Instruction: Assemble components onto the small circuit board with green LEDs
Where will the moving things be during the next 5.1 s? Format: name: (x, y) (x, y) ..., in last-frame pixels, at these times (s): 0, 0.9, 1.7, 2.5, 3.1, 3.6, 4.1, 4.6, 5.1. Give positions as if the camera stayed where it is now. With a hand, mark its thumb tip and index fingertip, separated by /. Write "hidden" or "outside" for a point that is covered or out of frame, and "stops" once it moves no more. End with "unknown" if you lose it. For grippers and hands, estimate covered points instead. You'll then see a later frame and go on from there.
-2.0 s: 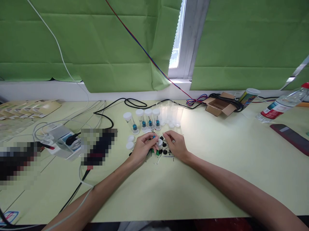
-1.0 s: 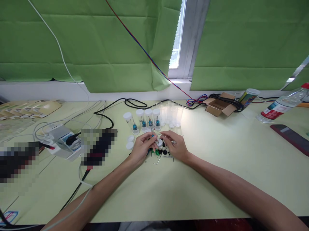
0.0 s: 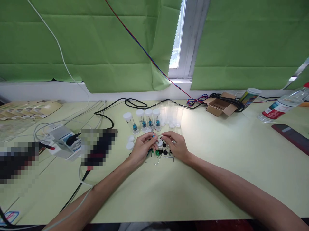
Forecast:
right hand: (164, 136)/(161, 136) (165, 135)/(164, 140) (165, 134)/(166, 141) (165, 136)/(163, 132) (165, 135)/(163, 135) (165, 135)/(164, 140) (165, 136)/(161, 133) (163, 138)/(159, 136) (164, 136)/(162, 139)

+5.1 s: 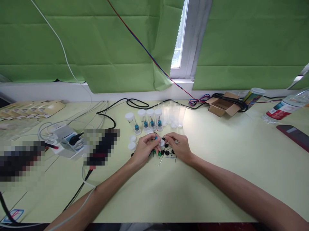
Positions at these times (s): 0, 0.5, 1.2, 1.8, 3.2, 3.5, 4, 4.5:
thin metal hex key: (161, 135) (164, 133) (162, 131) (162, 132) (162, 133) (161, 134) (166, 129) (169, 135)
right hand: (166, 136)/(164, 140) (168, 134)/(171, 142) (167, 137)/(165, 133) (167, 136)/(166, 134) (167, 136)/(166, 138) (166, 137)/(164, 139) (170, 130)/(169, 134) (170, 133)/(171, 137)

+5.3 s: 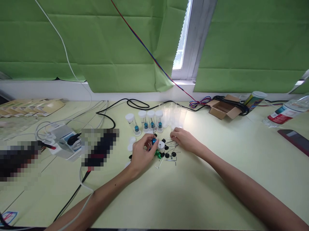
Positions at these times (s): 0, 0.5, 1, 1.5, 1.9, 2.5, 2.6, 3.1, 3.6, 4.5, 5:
left hand: (158, 141)/(156, 140) (158, 141)/(157, 140) (159, 141)/(157, 139) (161, 142)/(160, 140) (160, 141)/(158, 139) (159, 139)/(154, 133) (160, 140)/(157, 134) (160, 141)/(160, 140) stops
right hand: (173, 137)/(172, 141) (172, 137)/(169, 141) (170, 137)/(168, 139) (171, 141)/(168, 143) (171, 140)/(167, 141) (167, 142)/(159, 143) (167, 142)/(159, 143) (167, 142)/(160, 144) (167, 141)/(162, 144) (163, 139)/(163, 137) (163, 142)/(162, 141)

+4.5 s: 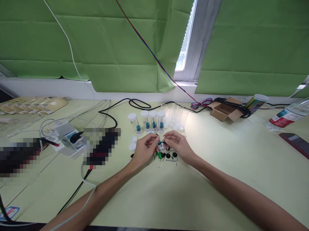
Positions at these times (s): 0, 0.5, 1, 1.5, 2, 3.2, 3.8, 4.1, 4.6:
right hand: (165, 139)/(165, 138) (164, 142)/(164, 142) (163, 147)/(163, 142) (164, 146)/(165, 140) (167, 141)/(169, 139) stops

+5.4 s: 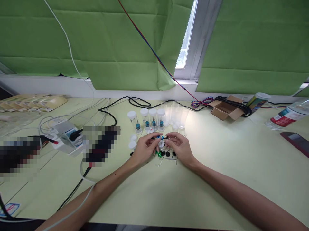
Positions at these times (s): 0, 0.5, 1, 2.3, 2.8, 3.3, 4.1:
right hand: (166, 141)/(167, 137) (166, 140)/(166, 138) (166, 139)/(166, 139) (169, 137)/(169, 140) (170, 136)/(175, 145) (166, 142)/(167, 135) (167, 140)/(166, 139)

